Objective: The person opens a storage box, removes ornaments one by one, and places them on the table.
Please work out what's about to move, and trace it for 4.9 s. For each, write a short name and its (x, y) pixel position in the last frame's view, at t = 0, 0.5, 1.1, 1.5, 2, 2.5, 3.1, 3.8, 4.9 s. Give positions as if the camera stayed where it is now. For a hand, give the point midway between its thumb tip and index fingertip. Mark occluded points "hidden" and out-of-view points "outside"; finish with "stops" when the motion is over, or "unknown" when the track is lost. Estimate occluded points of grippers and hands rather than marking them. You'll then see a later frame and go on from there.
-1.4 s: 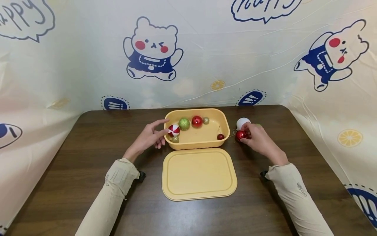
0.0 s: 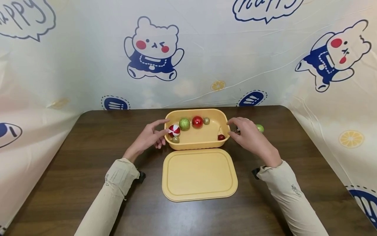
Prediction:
small dark red ball ornament: (221, 137) (221, 137) (218, 137) (216, 136) (216, 126) (221, 122) (236, 121) (252, 126) (251, 135)
right hand: (222, 129) (211, 131) (211, 136) (207, 136) (211, 124) (217, 120) (232, 119) (247, 124) (247, 131)

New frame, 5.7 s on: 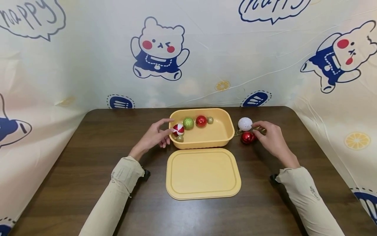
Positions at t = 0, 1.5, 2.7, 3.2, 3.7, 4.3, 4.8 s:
right hand: (248, 129) (206, 116) (194, 126) (196, 127) (195, 123) (199, 120) (200, 119)

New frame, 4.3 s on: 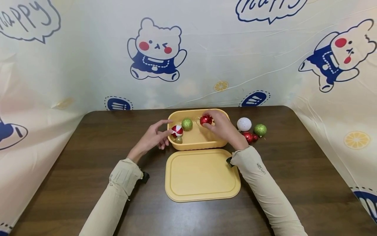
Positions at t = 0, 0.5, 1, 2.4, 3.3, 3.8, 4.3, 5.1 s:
large shiny red ball ornament: (206, 121) (206, 120) (206, 123) (223, 132) (241, 134) (256, 138) (263, 140) (262, 140)
right hand: (197, 121) (198, 120) (198, 123) (216, 133) (234, 135) (250, 138) (258, 141) (256, 140)

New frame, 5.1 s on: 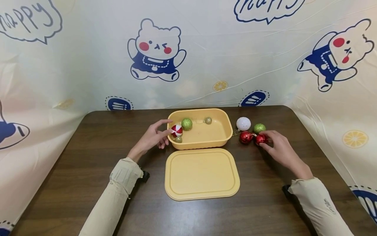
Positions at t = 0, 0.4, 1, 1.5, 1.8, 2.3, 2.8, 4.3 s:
right hand: (255, 139) (255, 139) (249, 133) (235, 125) (225, 121) (208, 118) (199, 116) (180, 127)

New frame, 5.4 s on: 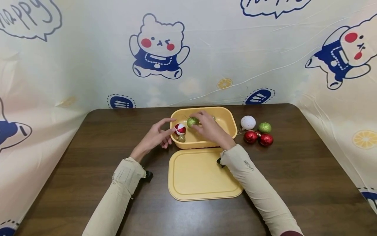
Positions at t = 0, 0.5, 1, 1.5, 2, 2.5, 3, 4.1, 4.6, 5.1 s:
green glitter ball ornament: (193, 122) (198, 121) (205, 123) (215, 125) (220, 128) (235, 130) (247, 135) (250, 147) (248, 146) (244, 144)
right hand: (185, 121) (190, 120) (198, 123) (207, 126) (212, 128) (228, 131) (242, 136) (244, 147) (245, 148) (242, 144)

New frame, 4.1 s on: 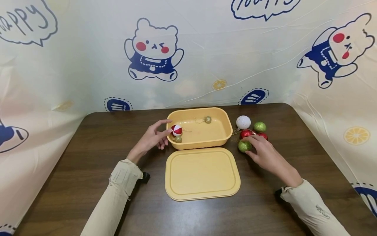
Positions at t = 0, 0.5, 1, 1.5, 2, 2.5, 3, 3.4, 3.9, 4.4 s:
right hand: (239, 146) (240, 147) (237, 143) (222, 136) (204, 129) (188, 126) (176, 128) (171, 128) (169, 128) (171, 134)

